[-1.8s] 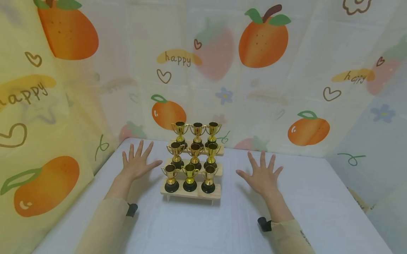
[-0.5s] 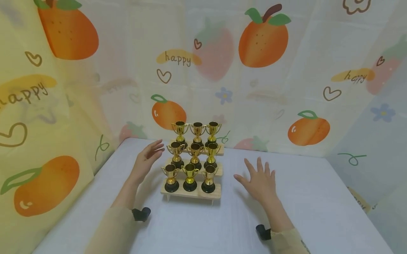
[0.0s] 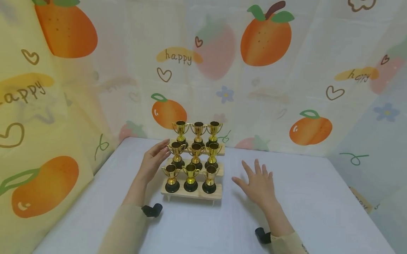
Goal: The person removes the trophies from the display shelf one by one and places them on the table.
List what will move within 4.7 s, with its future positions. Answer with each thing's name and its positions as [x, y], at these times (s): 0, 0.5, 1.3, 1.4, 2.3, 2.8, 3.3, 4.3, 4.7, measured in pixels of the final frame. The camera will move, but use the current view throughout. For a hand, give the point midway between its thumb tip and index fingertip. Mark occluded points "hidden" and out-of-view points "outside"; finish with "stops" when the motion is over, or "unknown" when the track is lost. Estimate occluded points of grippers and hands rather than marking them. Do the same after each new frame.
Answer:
small gold trophy with black base: [210, 179] [210, 179] [210, 179] [210, 179] [210, 179] [211, 180] [211, 180] [223, 179] [236, 169]

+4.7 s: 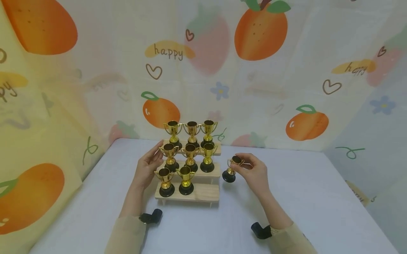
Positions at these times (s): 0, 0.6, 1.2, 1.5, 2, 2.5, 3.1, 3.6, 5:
small gold trophy with black base: [232, 169] [235, 161] stops
right hand: [229, 160] [231, 152] [232, 153] [231, 153] [231, 154] [231, 154] [239, 145] [222, 156] [182, 172]

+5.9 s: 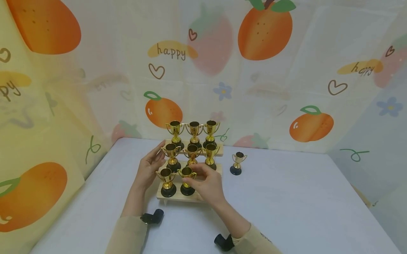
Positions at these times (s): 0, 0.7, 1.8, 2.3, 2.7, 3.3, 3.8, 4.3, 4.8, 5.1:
small gold trophy with black base: [188, 181] [188, 182] [204, 184] [216, 183] [226, 182] [242, 179] [252, 173] [256, 169] stops
right hand: [182, 173] [183, 175] [200, 176] [212, 176] [223, 174] [239, 171] [249, 166] [253, 161] [254, 157] [253, 157]

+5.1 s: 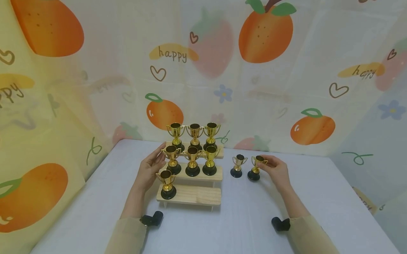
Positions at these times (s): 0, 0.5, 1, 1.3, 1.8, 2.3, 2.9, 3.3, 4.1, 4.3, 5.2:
right hand: [254, 159] [253, 160] [253, 161] [253, 161] [253, 161] [253, 160] [263, 151] [250, 155] [189, 179] [177, 180] [163, 174]

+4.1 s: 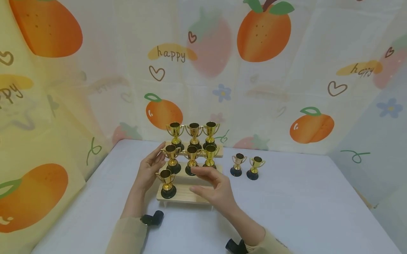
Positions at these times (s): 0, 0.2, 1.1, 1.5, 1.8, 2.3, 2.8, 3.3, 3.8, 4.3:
small gold trophy with black base: [167, 184] [167, 184] [167, 184] [166, 184] [167, 184] [166, 184] [166, 184] [168, 183] [175, 182] [192, 183]
right hand: [189, 178] [176, 179] [162, 174] [163, 173] [162, 174] [162, 175] [161, 176] [164, 174] [170, 174] [187, 177]

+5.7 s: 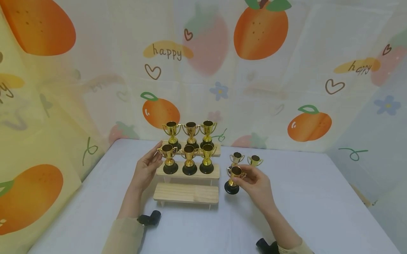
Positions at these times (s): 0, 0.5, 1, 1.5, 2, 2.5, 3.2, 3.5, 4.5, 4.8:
small gold trophy with black base: [234, 181] [247, 179] [259, 178] [269, 172] stops
right hand: [230, 173] [244, 172] [256, 170] [267, 165] stops

